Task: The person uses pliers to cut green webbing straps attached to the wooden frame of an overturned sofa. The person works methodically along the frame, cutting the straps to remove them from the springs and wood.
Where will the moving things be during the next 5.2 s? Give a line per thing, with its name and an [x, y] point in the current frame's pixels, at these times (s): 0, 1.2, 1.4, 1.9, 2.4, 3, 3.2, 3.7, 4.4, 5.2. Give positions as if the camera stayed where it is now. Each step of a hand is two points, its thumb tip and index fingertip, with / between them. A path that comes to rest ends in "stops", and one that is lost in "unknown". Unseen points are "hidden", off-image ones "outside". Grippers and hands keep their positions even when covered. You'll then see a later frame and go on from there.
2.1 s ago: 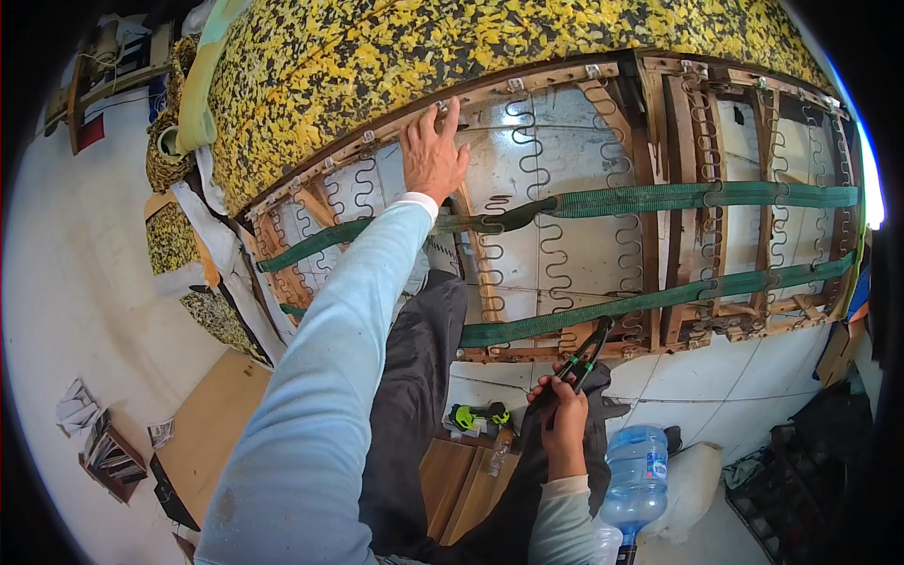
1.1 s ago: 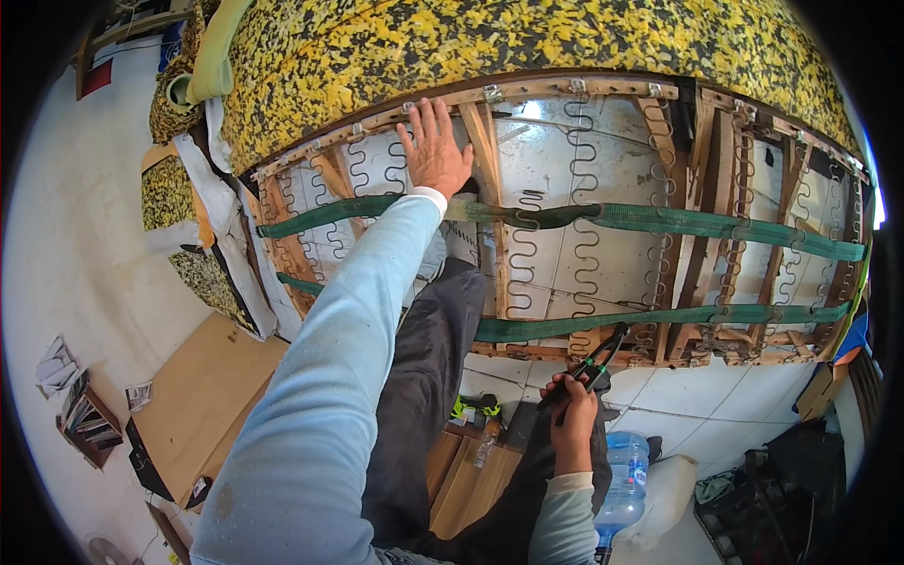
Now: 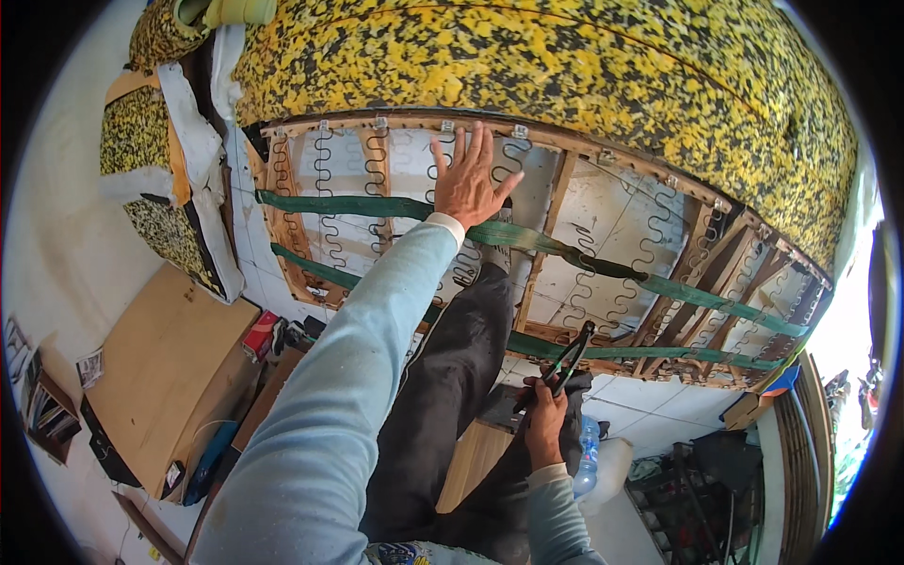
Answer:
black pliers with green-trimmed handles: [568, 362] [485, 169] [482, 165] [533, 170] [538, 193] [508, 143] [509, 144] [510, 150] [519, 215] [539, 334]
left hand: [517, 176]/[483, 129] [480, 164]/[494, 180] [476, 158]/[483, 179] [541, 155]/[546, 178] [503, 161]/[465, 135] [486, 261]/[473, 224] [463, 255]/[454, 228] [430, 179]/[413, 132] [419, 173]/[418, 125] [393, 151]/[364, 120]
right hand: [540, 381]/[542, 369] [468, 182]/[472, 205] [465, 177]/[470, 198] [541, 196]/[548, 209] [540, 228]/[549, 200] [547, 176]/[500, 148] [552, 173]/[508, 144] [558, 183]/[519, 150] [519, 249]/[528, 236] [527, 355]/[535, 353]

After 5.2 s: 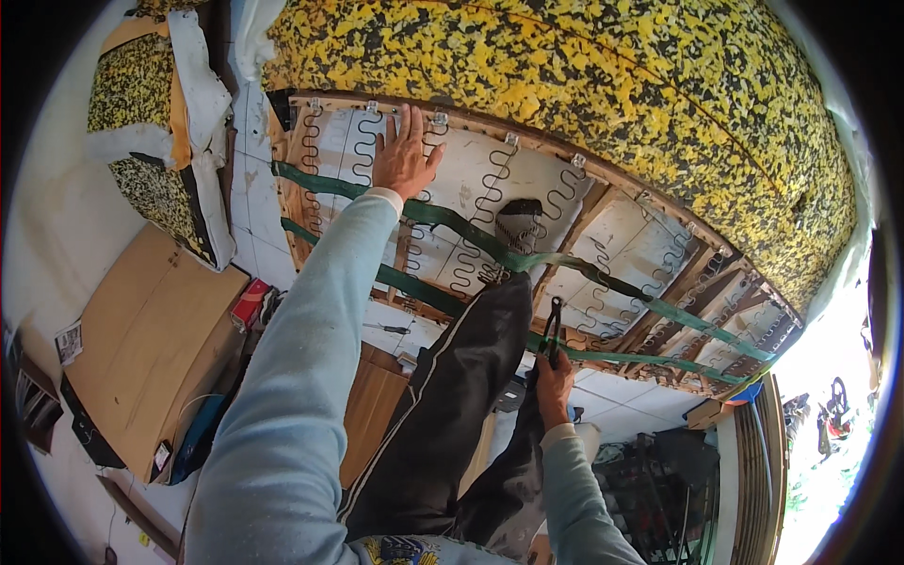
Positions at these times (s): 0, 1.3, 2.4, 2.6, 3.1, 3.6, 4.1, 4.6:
black pliers with green-trimmed handles: [552, 336] [420, 149] [468, 143] [449, 151] [417, 144] [410, 148] [460, 138] [487, 126]
left hand: [441, 146]/[413, 107] [423, 142]/[435, 148] [458, 135]/[476, 136] [439, 143]/[459, 142] [415, 135]/[432, 138] [418, 134]/[429, 139] [452, 133]/[471, 136] [464, 175]/[477, 174]
right hand: [541, 354]/[546, 352] [413, 164]/[409, 165] [493, 170]/[479, 150] [459, 178]/[452, 167] [405, 150]/[400, 156] [389, 151]/[389, 159] [476, 162]/[468, 144] [513, 141]/[506, 137]

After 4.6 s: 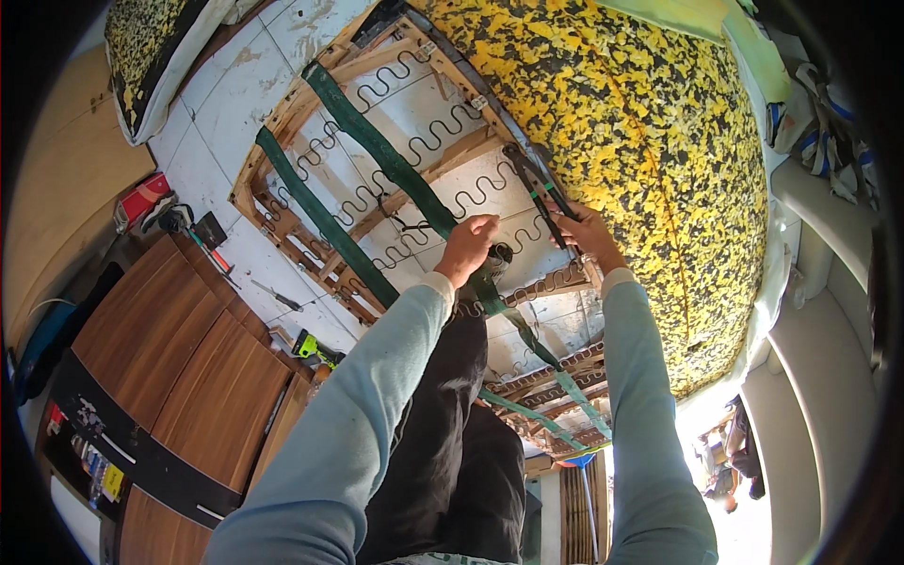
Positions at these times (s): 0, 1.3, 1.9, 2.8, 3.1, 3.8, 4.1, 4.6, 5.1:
black pliers with green-trimmed handles: [538, 189] [559, 232] [517, 328] [528, 372] [507, 361] [509, 426] [471, 482] [445, 483] [454, 459]
green webbing strap with twisted dark section: [525, 335] [525, 335] [525, 335] [525, 335] [525, 335] [525, 335] [525, 335] [563, 385] [573, 353]
left hand: [500, 217]/[499, 218] [554, 221]/[540, 231] [473, 90]/[432, 54] [428, 50]/[385, 24] [396, 57]/[387, 39] [466, 331]/[493, 302] [472, 309]/[510, 292] [477, 349]/[455, 333] [516, 276]/[503, 257]
right hand: [554, 217]/[545, 207] [559, 267]/[555, 250] [510, 368]/[510, 347] [512, 395]/[512, 391] [492, 382]/[493, 378] [488, 442]/[485, 436] [454, 486]/[455, 483] [430, 483]/[432, 482] [436, 468]/[437, 468]

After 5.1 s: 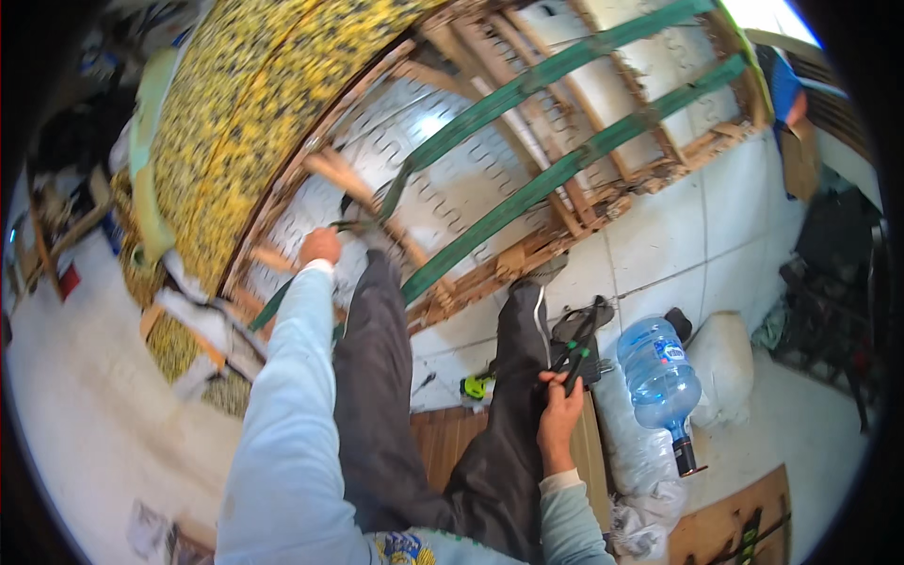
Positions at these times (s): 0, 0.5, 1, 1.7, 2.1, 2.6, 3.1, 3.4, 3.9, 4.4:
black pliers with green-trimmed handles: [578, 347] [598, 344] [639, 402] [716, 402] [780, 371] [851, 275] hidden [844, 145] [813, 138] [789, 101]
green webbing strap with twisted dark section: [459, 130] [520, 101] stops
flat green webbing strap: [520, 201] [520, 201] [520, 201] [520, 201] [520, 201] [520, 201] [520, 201] [520, 201] [568, 182] [593, 183]
left hand: [344, 231]/[336, 240] [330, 326]/[328, 327] [381, 437]/[388, 438] [555, 383]/[538, 387] [657, 347]/[621, 349] [738, 355]/[730, 356] [776, 279]/[757, 279] [783, 173]/[765, 170] [742, 74]/[723, 65] [748, 83]/[741, 81]
right hand: [558, 383]/[560, 382] [567, 371]/[569, 369] [628, 419]/[620, 413] [709, 419]/[704, 415] [775, 390]/[768, 388] [849, 295]/[845, 288] unknown

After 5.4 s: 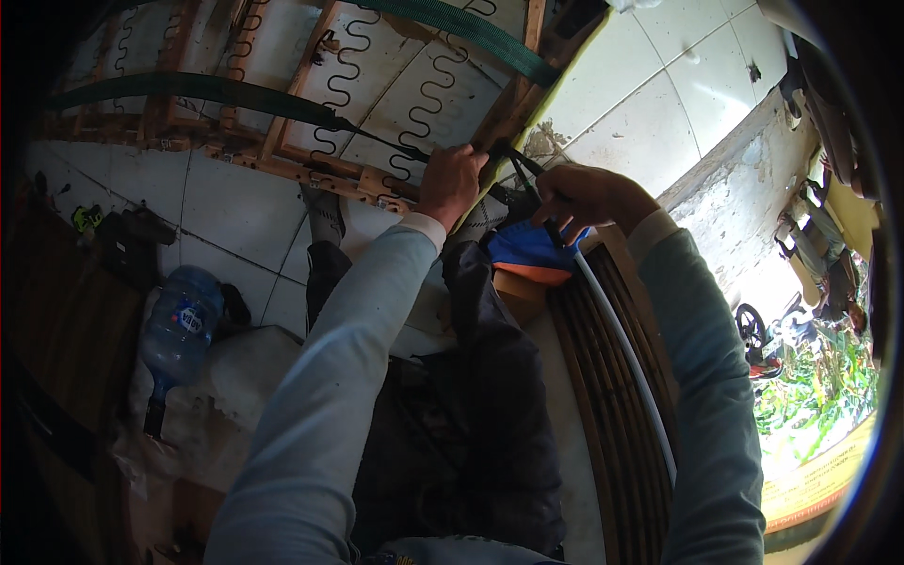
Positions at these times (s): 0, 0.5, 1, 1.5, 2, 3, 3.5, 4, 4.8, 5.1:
black pliers with green-trimmed handles: [534, 181] [533, 171] [504, 194] [500, 189] [498, 184] [529, 176] [514, 205] [498, 189] [477, 199] [472, 208]
flat green webbing strap: [240, 93] [251, 94] [268, 100] [272, 106] [257, 101] [257, 96] [268, 106] [289, 108] [250, 97] [261, 99]
left hand: [475, 165]/[484, 156] [482, 168]/[490, 160] [480, 162]/[474, 152] [474, 165]/[464, 159] [466, 163]/[462, 154] [489, 169]/[491, 163] [479, 168]/[473, 156] [480, 177]/[470, 171] [470, 140]/[467, 154] [474, 139]/[472, 154]
right hand: [540, 195]/[540, 204] [534, 173]/[541, 182] [500, 215]/[506, 202] [503, 210]/[510, 196] [506, 209]/[514, 185] [540, 204]/[544, 209] [508, 222]/[517, 228] [498, 199]/[503, 187] [477, 233]/[462, 210] [478, 236]/[453, 213]

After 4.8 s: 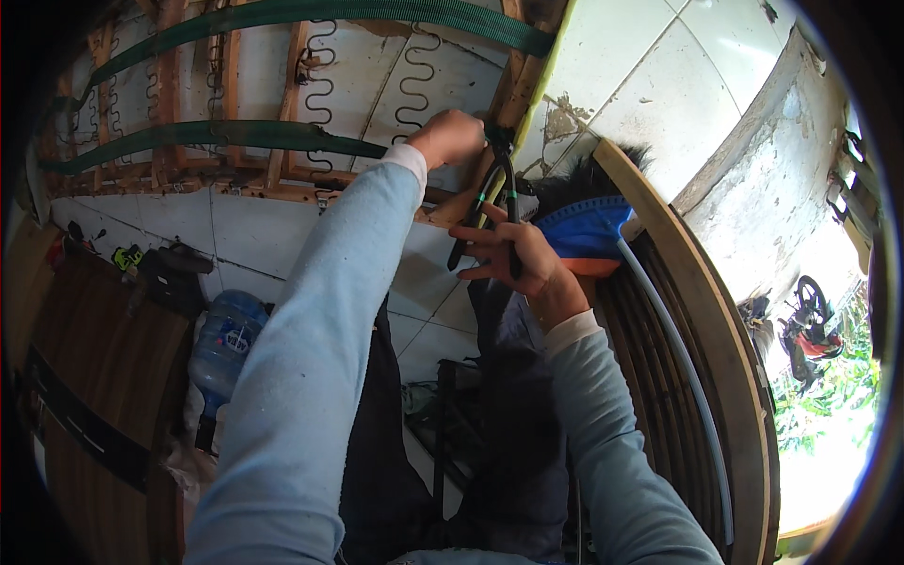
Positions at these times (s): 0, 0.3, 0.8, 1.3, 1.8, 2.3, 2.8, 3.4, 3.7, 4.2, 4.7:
black pliers with green-trimmed handles: [493, 195] [487, 207] [518, 191] [516, 187] [500, 192] [512, 184] [516, 192] [502, 185] [514, 181] stops
flat green webbing strap: [240, 133] [251, 132] [252, 132] [270, 140] [247, 138] [258, 136] [268, 142] [257, 133] [263, 125] [265, 148] [284, 150]
left hand: [479, 131]/[478, 147] [482, 130]/[483, 147] [490, 143]/[475, 152] [490, 162]/[476, 173] [477, 134]/[465, 151] [488, 151]/[470, 160] [493, 169]/[478, 181] [475, 143]/[458, 154] [482, 153]/[465, 155] [488, 176]/[474, 190] [489, 185]/[476, 202]
right hand: [494, 234]/[482, 208] [493, 238]/[471, 214] [512, 192]/[496, 209] [516, 208]/[524, 189] [498, 233]/[490, 227] [513, 188]/[496, 190] [517, 211]/[526, 177] [507, 198]/[488, 194] [519, 180]/[504, 181] [507, 213]/[520, 184] [520, 193]/[519, 170]

